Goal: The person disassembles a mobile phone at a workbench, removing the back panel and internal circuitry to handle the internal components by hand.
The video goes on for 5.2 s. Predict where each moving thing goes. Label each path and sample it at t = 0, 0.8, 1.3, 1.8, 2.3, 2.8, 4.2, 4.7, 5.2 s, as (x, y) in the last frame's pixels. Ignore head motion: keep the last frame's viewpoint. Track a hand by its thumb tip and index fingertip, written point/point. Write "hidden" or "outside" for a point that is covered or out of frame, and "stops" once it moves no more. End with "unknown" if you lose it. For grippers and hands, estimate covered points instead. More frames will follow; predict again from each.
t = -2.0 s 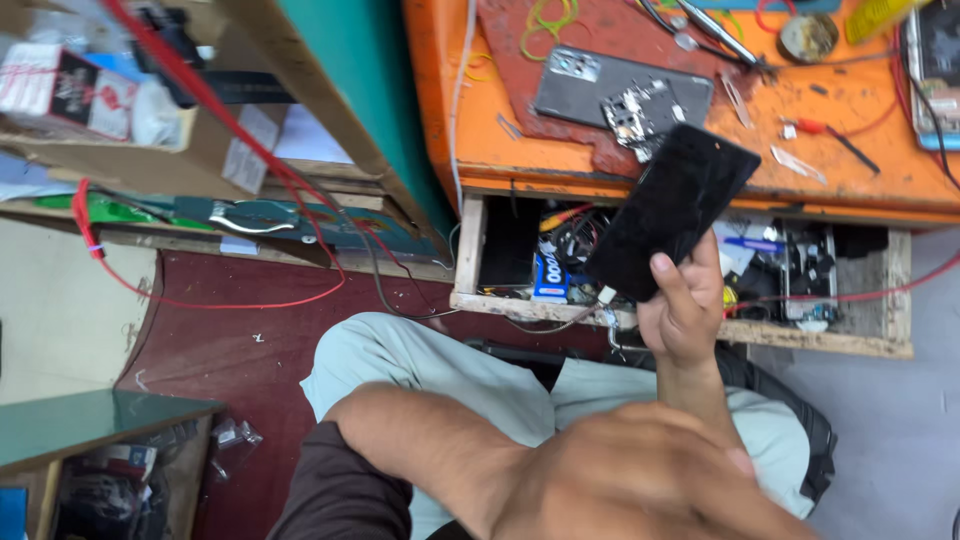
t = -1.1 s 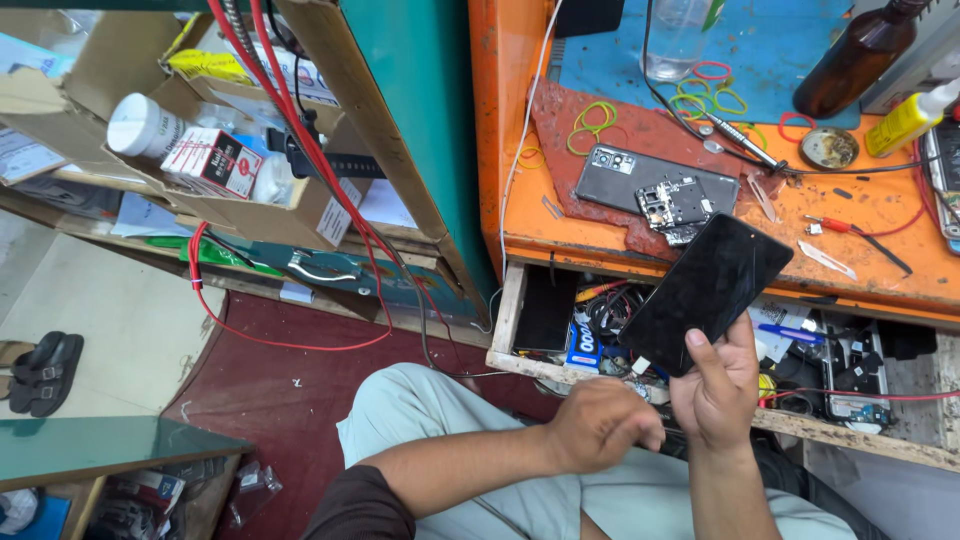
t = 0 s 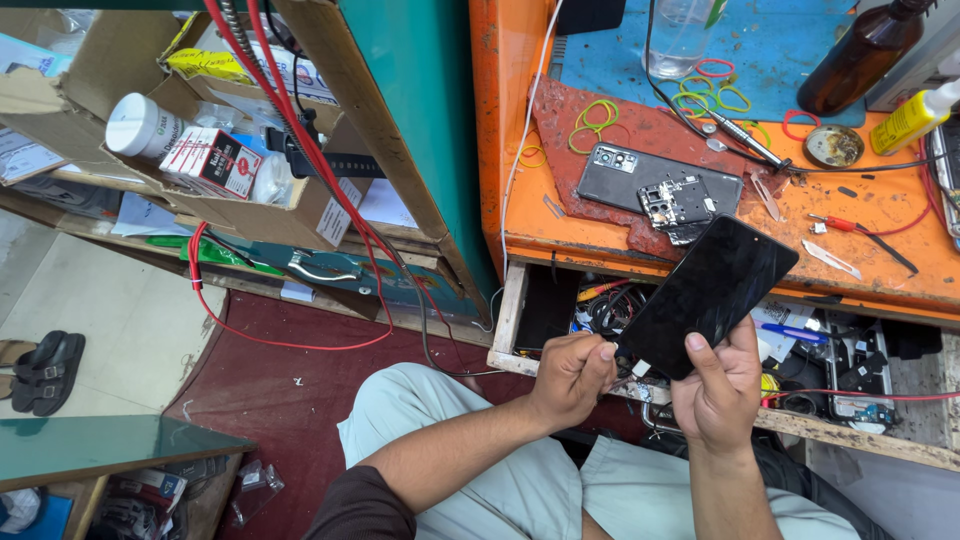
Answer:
black smartphone with open back: (708, 297) (711, 306) (782, 316) (761, 321) (758, 323) (750, 318) (718, 315) stops
left hand: (612, 346)/(603, 378) (616, 338)/(611, 353) (652, 380)/(647, 365) (650, 382)/(651, 362) (652, 385)/(647, 370) (648, 385)/(648, 369) (591, 324)/(613, 333) (591, 322)/(604, 295) (593, 327)/(604, 316)
right hand: (690, 338)/(715, 288) (693, 346)/(720, 297) (752, 346)/(804, 309) (729, 350)/(779, 309) (725, 352)/(772, 313) (716, 350)/(765, 308) (686, 345)/(728, 303) stops

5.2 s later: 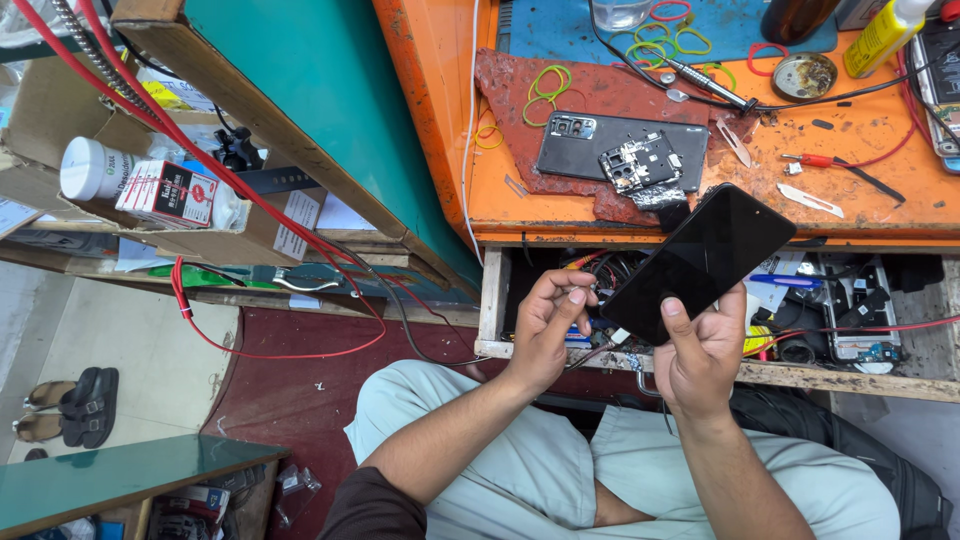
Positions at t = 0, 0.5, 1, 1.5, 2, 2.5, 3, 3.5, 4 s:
black smartphone with open back: (698, 266) (697, 267) (694, 268) (693, 268) (693, 269) (673, 278) (637, 290) stops
charging cable with white plug: (618, 336) (621, 341) (620, 340) (619, 341) (618, 342) (624, 356) (619, 372) (610, 371) (609, 375)
left hand: (577, 295)/(589, 282) (578, 291)/(587, 281) (573, 288)/(579, 280) (581, 294)/(576, 273) (585, 303)/(585, 289) (601, 297)/(608, 302) (595, 304)/(601, 318) (593, 305)/(594, 305) (595, 316)/(595, 289)

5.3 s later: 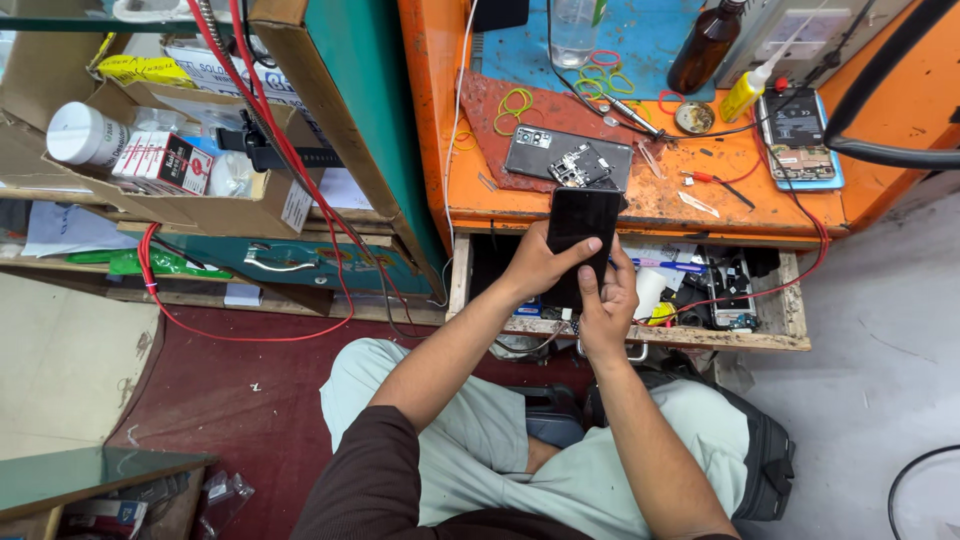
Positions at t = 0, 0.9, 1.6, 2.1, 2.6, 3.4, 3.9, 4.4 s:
black smartphone with open back: (579, 247) (572, 254) (589, 249) (567, 250) (557, 256) stops
charging cable with white plug: (566, 315) (575, 312) (586, 308) hidden hidden hidden hidden hidden
left hand: (594, 246)/(598, 236) (587, 251)/(591, 245) (619, 226)/(611, 221) (548, 252)/(577, 244) (523, 256)/(552, 250) (528, 262)/(539, 248) stops
right hand: (584, 270)/(610, 236) (586, 275)/(604, 243) (595, 273)/(619, 243) (577, 288)/(590, 279) (562, 282)/(570, 275) (564, 284)/(573, 274) (563, 280)/(573, 269) (560, 279)/(580, 279)

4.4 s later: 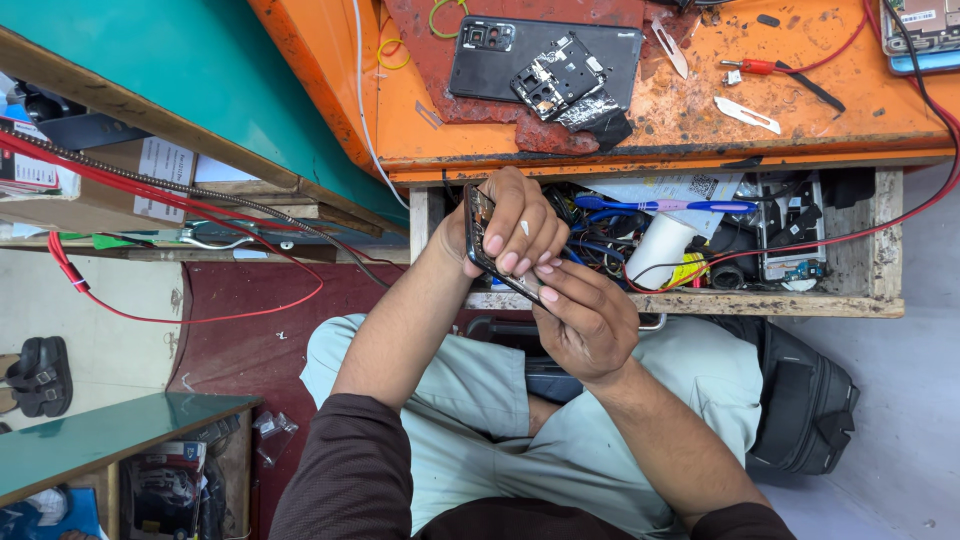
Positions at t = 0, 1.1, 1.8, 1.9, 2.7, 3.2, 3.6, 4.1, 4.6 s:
black smartphone with open back: (507, 255) (550, 227) (554, 229) stops
charging cable with white plug: hidden (535, 346) (541, 364) (541, 364) (542, 362) (542, 363) stops
left hand: (465, 273)/(482, 249) (559, 211)/(555, 180) (560, 206)/(562, 170) (561, 205)/(563, 171) (562, 203)/(563, 168) (563, 203)/(564, 168) (563, 205)/(564, 170) (563, 206)/(565, 169) (566, 208)/(563, 182)
right hand: (527, 280)/(549, 289) (566, 258)/(596, 248) (571, 257)/(599, 241) stops

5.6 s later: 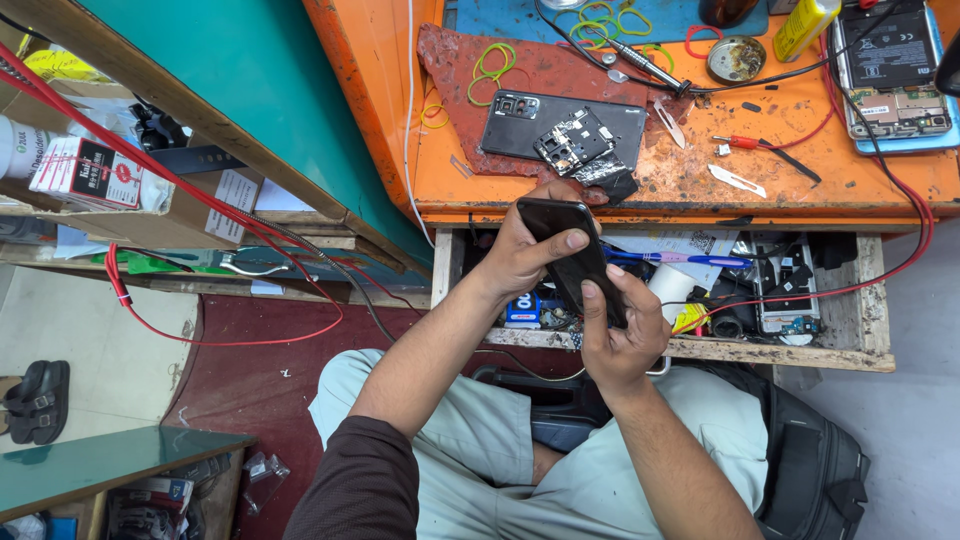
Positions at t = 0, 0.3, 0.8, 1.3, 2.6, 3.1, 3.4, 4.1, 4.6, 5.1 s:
black smartphone with open back: (573, 260) (573, 260) (573, 260) (573, 261) (577, 252) (572, 227) (569, 232) (546, 255) (550, 246) (536, 229)
charging cable with white plug: (564, 378) (564, 378) (564, 379) (564, 379) hidden hidden hidden (511, 337) (506, 327) (490, 307)
left hand: (580, 239)/(581, 216) (581, 239)/(582, 216) (581, 240)/(580, 215) (581, 240)/(579, 217) (594, 290)/(627, 202) (567, 231)/(633, 211) (567, 242)/(629, 214) (529, 210)/(617, 237) (533, 183)/(595, 235) (524, 164)/(593, 199)
right hand: (589, 285)/(613, 270) (589, 286)/(613, 270) (589, 286)/(612, 271) (589, 286)/(613, 271) (583, 292)/(584, 272) (644, 249)/(640, 247) (628, 258)/(631, 262) (589, 258)/(598, 250) (574, 199)/(584, 181) (581, 170)/(589, 162)

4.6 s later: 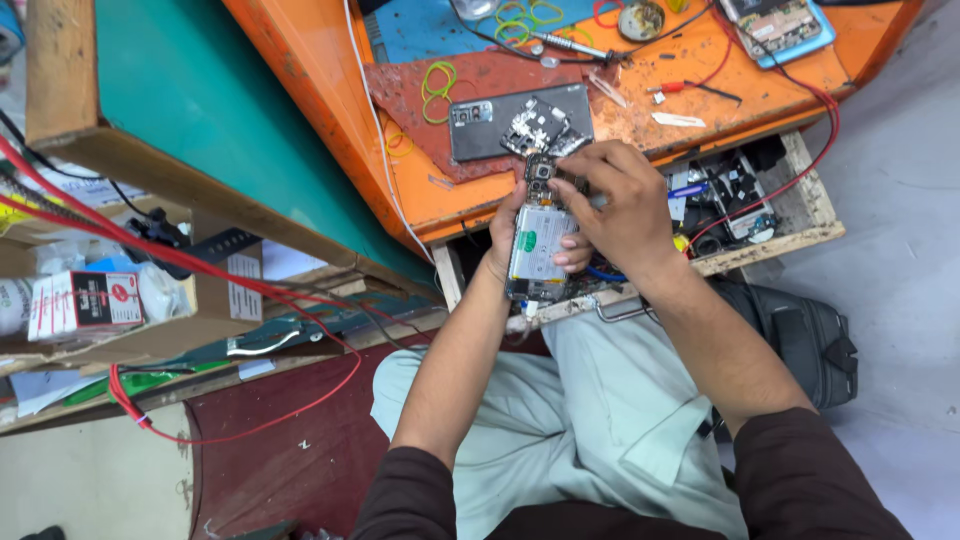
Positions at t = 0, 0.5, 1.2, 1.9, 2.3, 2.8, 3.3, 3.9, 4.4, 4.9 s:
black smartphone with open back: (545, 229) (531, 218) (536, 217) (537, 218) (537, 219) (538, 220) (538, 216) (528, 206) stops
charging cable with white plug: (530, 309) (513, 296) (516, 292) (507, 287) (507, 289) (503, 287) (501, 285) (497, 282) (503, 275) (503, 278)
left hand: (514, 181)/(579, 209) (503, 167)/(571, 180) (529, 173)/(599, 192) (534, 172)/(574, 213) (541, 180)/(576, 214) (544, 185)/(582, 209) (536, 180)/(591, 204) (509, 169)/(605, 189) (504, 158)/(604, 177) (501, 156)/(563, 180)
right hand: (559, 183)/(565, 166) (554, 159)/(560, 151) (564, 161)/(571, 151) (570, 159)/(577, 148) (571, 161)/(578, 149) (577, 164)/(586, 155) (586, 151)/(595, 145) (523, 90)/(521, 81) (548, 77)/(532, 67) (547, 147)/(540, 128)

